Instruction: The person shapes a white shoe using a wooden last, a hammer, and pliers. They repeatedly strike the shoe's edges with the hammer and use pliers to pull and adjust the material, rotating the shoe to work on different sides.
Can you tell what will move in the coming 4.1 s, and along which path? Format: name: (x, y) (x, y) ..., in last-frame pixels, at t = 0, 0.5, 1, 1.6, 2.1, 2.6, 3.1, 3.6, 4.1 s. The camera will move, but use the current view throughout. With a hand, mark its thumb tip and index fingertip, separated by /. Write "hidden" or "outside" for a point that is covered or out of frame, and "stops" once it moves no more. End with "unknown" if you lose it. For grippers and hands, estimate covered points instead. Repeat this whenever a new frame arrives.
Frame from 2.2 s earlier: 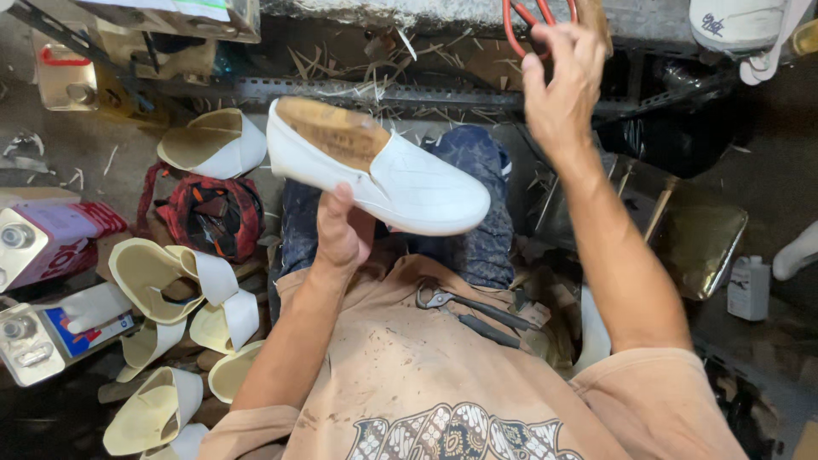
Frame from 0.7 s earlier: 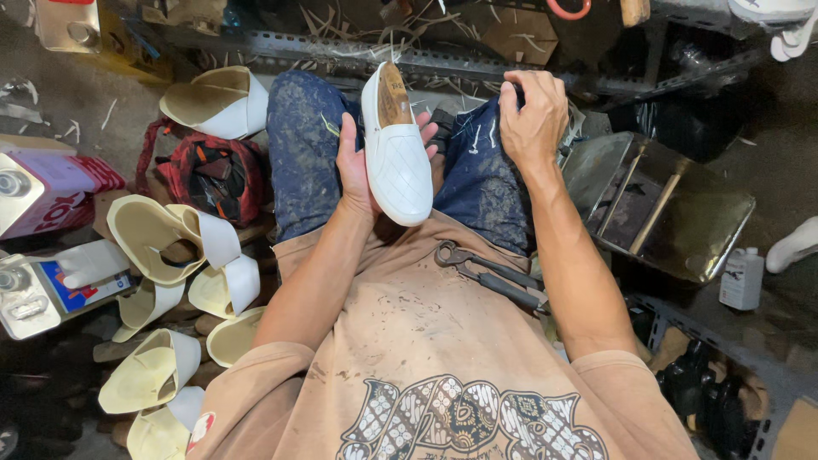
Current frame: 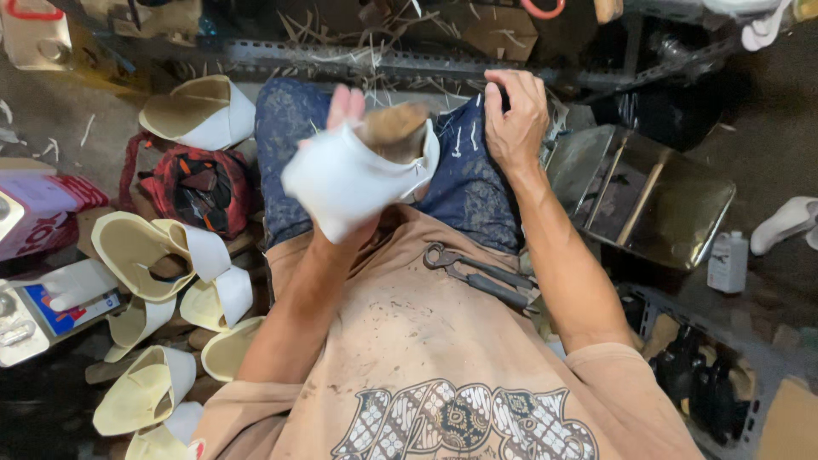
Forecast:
white shoe on wooden last: (360, 169) (393, 189) (410, 203) (365, 171) (388, 178) (425, 202) (454, 188) (467, 179) (490, 189)
black-handled metal pliers: (473, 271) (473, 271) (473, 271) (473, 271) (477, 281) (520, 222) (515, 202) (539, 193) (548, 212)
left hand: (313, 175)/(350, 111) (385, 216)/(397, 172) (402, 235)/(414, 191) (316, 136)/(377, 113) (343, 140)/(408, 131) (445, 167)/(414, 143) (458, 186)/(448, 155) (476, 202)/(464, 159) (488, 205)/(492, 162)
right hand: (493, 90)/(486, 85) (483, 93)/(479, 87) (484, 94)/(479, 89) (499, 121)/(488, 115) (493, 286)/(492, 276) (506, 241)/(495, 247) (514, 225)/(506, 236) (546, 218)/(546, 237) (603, 230)/(590, 237)

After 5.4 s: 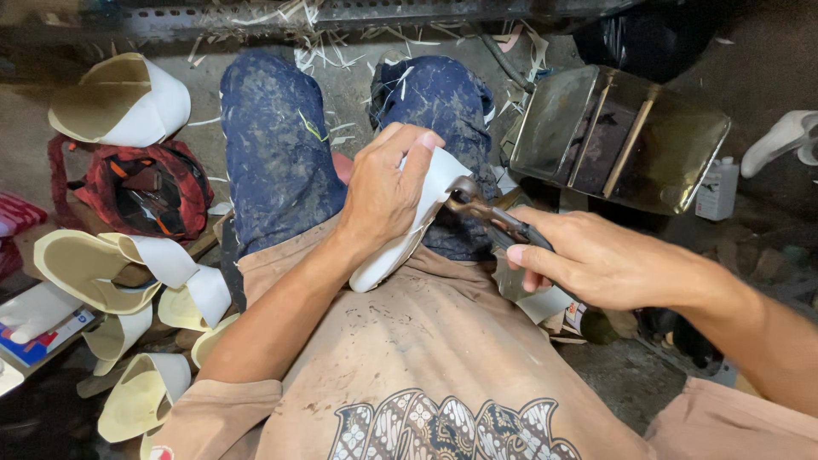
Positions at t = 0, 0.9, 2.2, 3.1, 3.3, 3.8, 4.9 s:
white shoe on wooden last: (419, 204) (428, 169) (421, 180) (430, 185) stops
black-handled metal pliers: (496, 221) (475, 201) (485, 206) (482, 227) (479, 225) (474, 230) (473, 221)
left hand: (425, 137)/(442, 147) (422, 188)/(426, 140) (432, 189)/(433, 146) (441, 195)/(442, 154) stops
right hand: (508, 252)/(510, 258) (535, 206)/(503, 171) (531, 216)/(508, 185) (521, 251)/(504, 214) (506, 253)/(499, 224) (499, 261)/(501, 242) (478, 241)/(489, 269)

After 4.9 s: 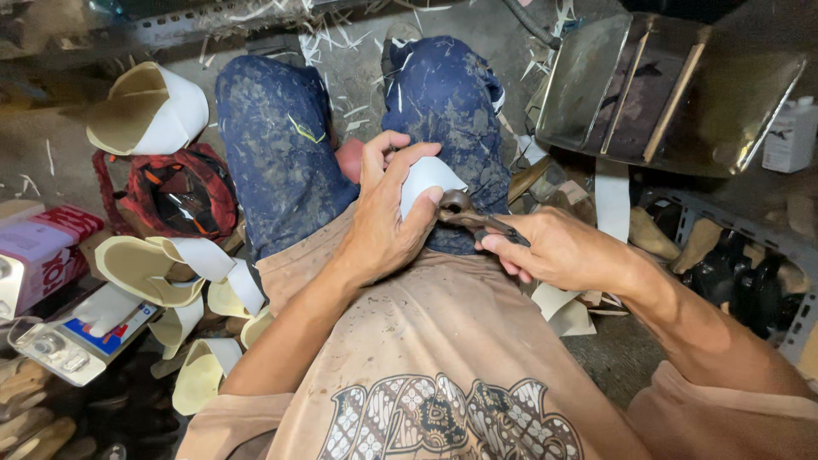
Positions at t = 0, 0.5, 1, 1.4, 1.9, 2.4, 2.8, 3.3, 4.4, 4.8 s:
white shoe on wooden last: (427, 189) (403, 211) (390, 187) (391, 190) (391, 194) (385, 215) (377, 220) (347, 181) (349, 192) (345, 189)
black-handled metal pliers: (478, 221) (427, 245) stops
wooden-handled hammer: hidden hidden hidden (493, 84) (456, 82) (478, 196) (471, 168) (524, 148) (442, 212) (402, 219)
left hand: (438, 194)/(436, 148) (422, 176)/(409, 139) (410, 180)/(355, 122) (415, 183)/(341, 119) (409, 182)/(330, 120) (412, 186)/(377, 126) (401, 182)/(366, 119) (402, 191)/(351, 135) (387, 205)/(322, 158) (388, 201)/(324, 160)
right hand: (485, 241)/(499, 269) (473, 192)/(464, 162) outside (451, 132)/(484, 185) (426, 138)/(465, 153) (437, 198)/(446, 189) (432, 176)/(444, 165) (493, 170)/(492, 185) (402, 210)/(412, 191) (381, 219)/(394, 206)

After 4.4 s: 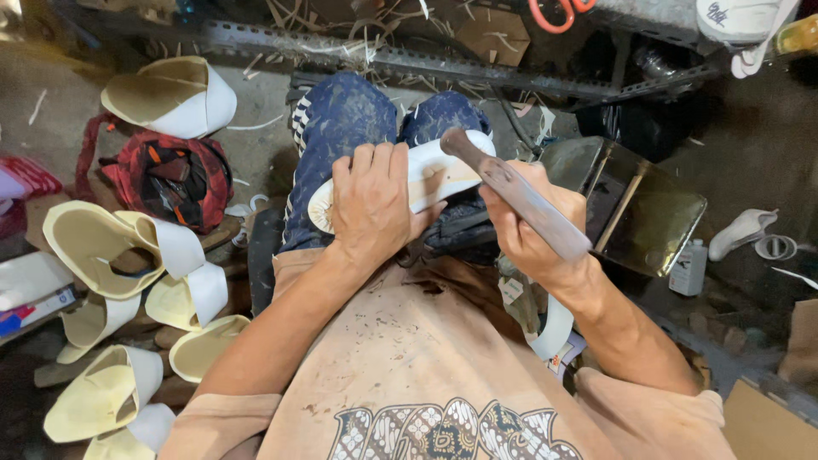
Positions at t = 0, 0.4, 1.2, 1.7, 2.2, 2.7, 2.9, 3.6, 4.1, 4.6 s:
white shoe on wooden last: (409, 179) (408, 175) (406, 168) (422, 170) (424, 171) (423, 169) (432, 169) (449, 159) (464, 160) (451, 205)
wooden-handled hammer: (514, 194) (485, 189) (544, 196) (577, 204) (525, 206) (508, 197) (602, 156) (620, 162) (655, 109) hidden
left hand: (434, 200)/(401, 142) (440, 195)/(401, 145) (432, 191)/(399, 135) (429, 196)/(412, 152) (430, 197)/(415, 153) (431, 198)/(417, 155) (477, 205)/(439, 121) (480, 181)/(448, 89) (487, 187)/(489, 113) (461, 248)/(423, 144)
right hand: (483, 185)/(490, 176) (471, 184)/(476, 182) (518, 183)/(524, 177) (540, 209)/(536, 214) (496, 201)/(503, 195) (487, 193)/(491, 188) (554, 175)/(555, 174) (562, 185)/(549, 195) (598, 123)/(582, 133) unknown

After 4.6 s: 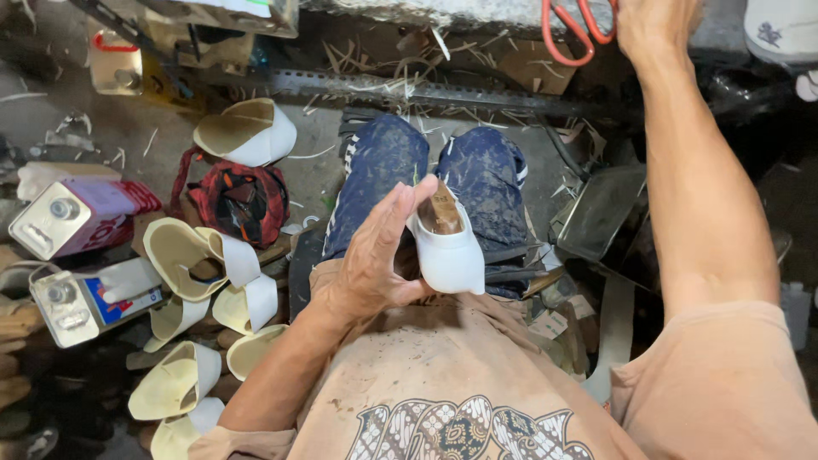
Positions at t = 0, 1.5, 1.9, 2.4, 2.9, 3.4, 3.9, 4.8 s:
white shoe on wooden last: (445, 240) (383, 192) (389, 211) (374, 187) (380, 192) (384, 198) stops
black-handled metal pliers: (504, 266) (451, 264) (460, 251) (450, 218) (442, 243) (448, 232) (440, 246) (443, 246)
left hand: (460, 280)/(413, 187) (385, 209)/(373, 157) (379, 236)/(399, 193) (368, 207)/(386, 173) (382, 207)/(387, 177) (380, 218)/(387, 187) (378, 218)/(387, 190) (378, 221)/(380, 191)

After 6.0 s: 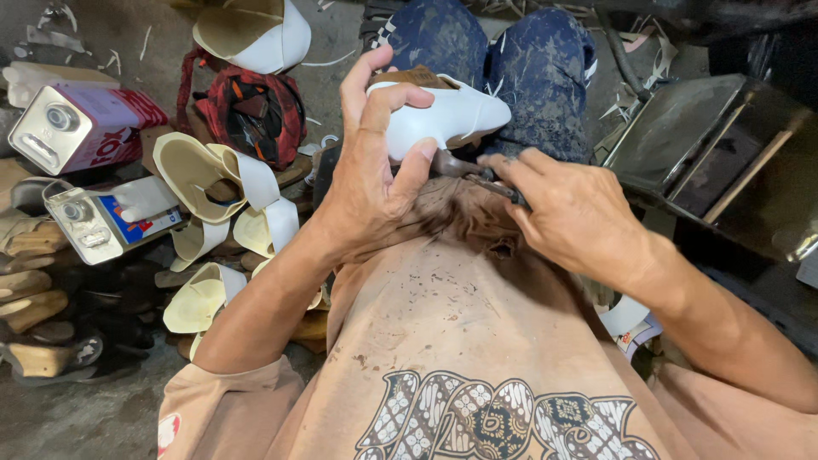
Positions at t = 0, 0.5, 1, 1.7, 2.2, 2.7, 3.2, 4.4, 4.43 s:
white shoe on wooden last: (437, 115) (440, 116) (442, 132) (437, 126) (432, 130) (428, 122) (434, 122) (433, 114) (431, 112)
black-handled metal pliers: (481, 176) (479, 175) (467, 202) (466, 190) (461, 203) (461, 221) (457, 186) (425, 201) (424, 200)
left hand: (428, 146)/(428, 104) (423, 151)/(421, 103) (428, 164)/(420, 109) (403, 160)/(397, 109) (410, 168)/(407, 125) (381, 163)/(367, 124) (392, 159)/(380, 119) (383, 157)/(352, 114) (383, 158)/(352, 114)
right hand: (502, 205)/(494, 166) (507, 197)/(495, 166) (488, 232)/(494, 196) (482, 208)/(480, 184) (472, 229)/(475, 209) (490, 239)/(478, 207) (465, 212)/(454, 192) (427, 212)/(434, 222) (425, 214)/(434, 229)

